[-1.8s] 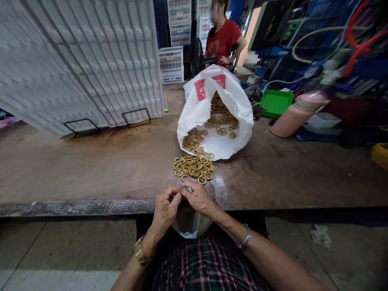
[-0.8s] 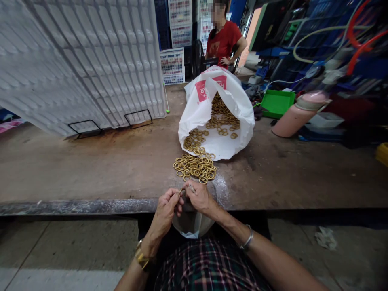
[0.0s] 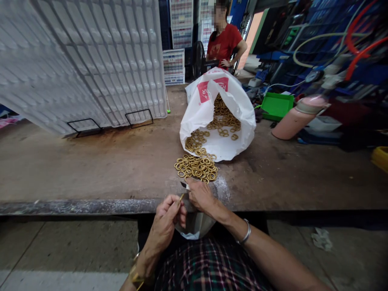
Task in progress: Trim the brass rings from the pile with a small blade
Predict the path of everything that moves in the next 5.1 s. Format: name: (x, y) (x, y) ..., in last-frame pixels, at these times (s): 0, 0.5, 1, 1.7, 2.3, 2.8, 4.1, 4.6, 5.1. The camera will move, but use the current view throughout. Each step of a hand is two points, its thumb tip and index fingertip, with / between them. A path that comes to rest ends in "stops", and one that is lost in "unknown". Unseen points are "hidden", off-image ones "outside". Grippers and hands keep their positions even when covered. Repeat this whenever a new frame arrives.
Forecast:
small blade with white-wrapped handle: (186, 186) (187, 182) (193, 185) (193, 188) (191, 187) (187, 195) (180, 177) (186, 189) (187, 186)
brass ring: (181, 198) (173, 201) hidden hidden hidden hidden hidden hidden hidden
brass ring: hidden hidden (185, 189) (182, 194) (182, 196) (181, 195) (169, 201) hidden hidden
left hand: (179, 199)/(181, 205) (173, 196)/(174, 195) (181, 193)/(179, 188) (182, 196)/(184, 195) (182, 194)/(184, 201) (181, 191)/(181, 199) (171, 191)/(171, 194) (176, 188)/(176, 192) (178, 190)/(179, 196)
right hand: (193, 191)/(187, 188) (190, 184)/(189, 178) (189, 187)/(188, 188) (185, 188)/(188, 194) (184, 187)/(187, 197) (191, 198)/(186, 196) (184, 179)/(182, 173) (180, 189)/(179, 189) (180, 185)/(183, 193)

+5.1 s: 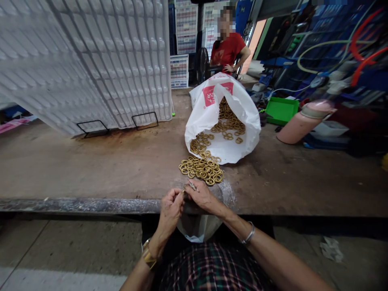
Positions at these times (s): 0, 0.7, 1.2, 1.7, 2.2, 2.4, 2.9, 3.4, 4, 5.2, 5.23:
small blade with white-wrapped handle: (193, 187) (188, 193) (187, 190) (182, 174) (188, 179) (191, 185) (192, 183) (191, 184) (189, 190) (180, 172) (180, 172)
brass ring: (183, 192) (183, 193) (181, 193) (178, 200) hidden hidden hidden hidden hidden hidden hidden
brass ring: hidden hidden hidden hidden (183, 178) (181, 187) (182, 189) (182, 191) (182, 191) (169, 201) (168, 202)
handful of brass rings: hidden hidden hidden (175, 212) (171, 205) hidden hidden hidden hidden (167, 209) (167, 209)
left hand: (185, 191)/(184, 197) (182, 190)/(182, 196) (184, 192)/(183, 200) (179, 193)/(180, 197) (174, 187)/(174, 186) (180, 187)/(180, 184) (183, 188)/(182, 193) (182, 190)/(183, 194) (181, 189)/(181, 194) (169, 192)/(172, 195) (169, 192)/(171, 195)
right hand: (186, 185)/(189, 194) (192, 196)/(186, 193) (193, 193)/(188, 190) (187, 174)/(185, 171) (187, 181)/(183, 180) (183, 186)/(184, 191) (184, 184)/(187, 193) (184, 185)/(185, 191) (189, 191)/(186, 192) (183, 172)/(181, 169) (183, 173)/(181, 169)

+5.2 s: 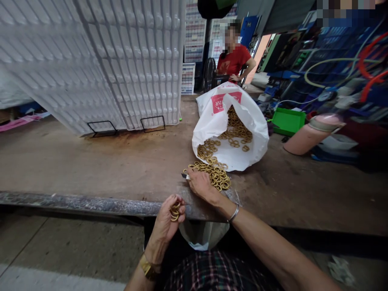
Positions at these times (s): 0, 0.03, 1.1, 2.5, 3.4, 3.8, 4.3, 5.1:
small blade with white-wrapped handle: (187, 176) (187, 176) (196, 191) (191, 177) (182, 175) (186, 192) (198, 189) (200, 189)
handful of brass rings: (175, 213) (175, 213) hidden (180, 213) (175, 209) (180, 206) hidden hidden
left hand: (177, 196)/(179, 199) (177, 196)/(178, 199) (190, 193)/(189, 199) (183, 195)/(184, 203) (176, 192)/(177, 197) (181, 187)/(182, 191) (190, 191)/(190, 198) (195, 193)/(194, 198)
right hand: (190, 177)/(188, 174) (190, 177)/(188, 174) (190, 192)/(190, 195) (196, 180)/(191, 176) (188, 175)/(186, 173) (189, 192)/(184, 189) (191, 186)/(194, 194) (194, 188)/(196, 197)

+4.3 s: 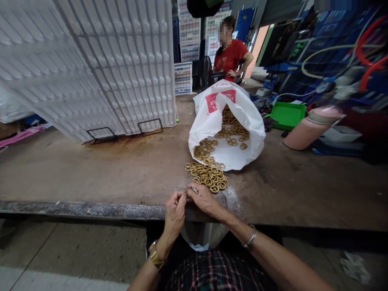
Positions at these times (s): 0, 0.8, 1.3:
right hand: (188, 189)/(190, 196) (191, 190)/(193, 199) (196, 200)/(192, 199)

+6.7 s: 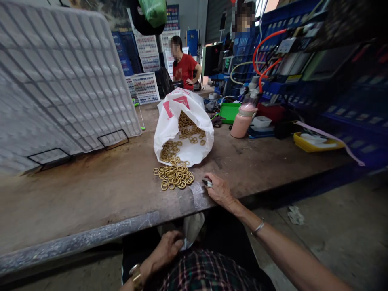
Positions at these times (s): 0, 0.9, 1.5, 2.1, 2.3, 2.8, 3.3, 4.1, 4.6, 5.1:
small blade with white-wrapped handle: (208, 184) (192, 189) (197, 185) (188, 196) (186, 196) (183, 197) (185, 197) (180, 201) (198, 179) (197, 182)
brass ring: hidden hidden hidden (176, 198) (175, 198) (173, 202) (173, 202) (174, 204) (170, 204) hidden
left hand: (185, 240)/(187, 239) (167, 170)/(165, 166) (169, 179)/(169, 173) (175, 197)/(178, 200) (174, 199)/(177, 201) (174, 201)/(175, 207) (170, 202)/(172, 208) (175, 209)/(176, 214) (170, 203)/(171, 201) (172, 202)/(172, 204)
right hand: (208, 184)/(203, 179) (194, 186)/(190, 184) (195, 185)/(191, 182) (178, 195)/(180, 201) (175, 195)/(179, 202) (174, 196)/(176, 201) (181, 198)/(176, 199) (183, 207)/(178, 206) (198, 180)/(197, 176) (195, 183)/(193, 182)

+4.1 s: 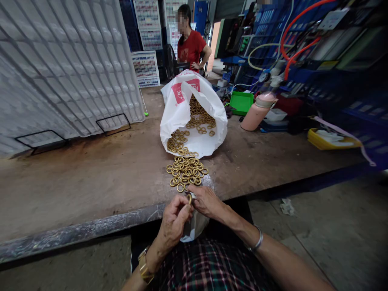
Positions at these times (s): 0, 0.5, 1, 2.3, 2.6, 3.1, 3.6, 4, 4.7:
small blade with white-wrapped handle: (190, 194) (208, 172) (209, 175) (194, 188) (187, 198) (187, 192) (180, 194) (188, 189) (187, 190)
brass ring: (189, 199) (184, 198) hidden hidden hidden hidden (160, 212) (165, 207) hidden
brass ring: (205, 171) (204, 173) (203, 175) (181, 198) (180, 199) (175, 206) (161, 202) (164, 205) hidden
left hand: (191, 204)/(191, 209) (185, 198)/(184, 194) (186, 196)/(185, 198) (181, 198)/(182, 204) (180, 197)/(181, 204) (175, 204)/(175, 213) (163, 198)/(164, 193) (169, 192)/(169, 189) (177, 194)/(179, 201)
right hand: (194, 200)/(188, 199) (208, 172)/(207, 169) (207, 176)/(204, 175) (186, 189)/(184, 194) (190, 201)/(183, 199) (193, 197)/(186, 191) (187, 194)/(181, 191) (179, 189)/(180, 194) (178, 191)/(182, 197)

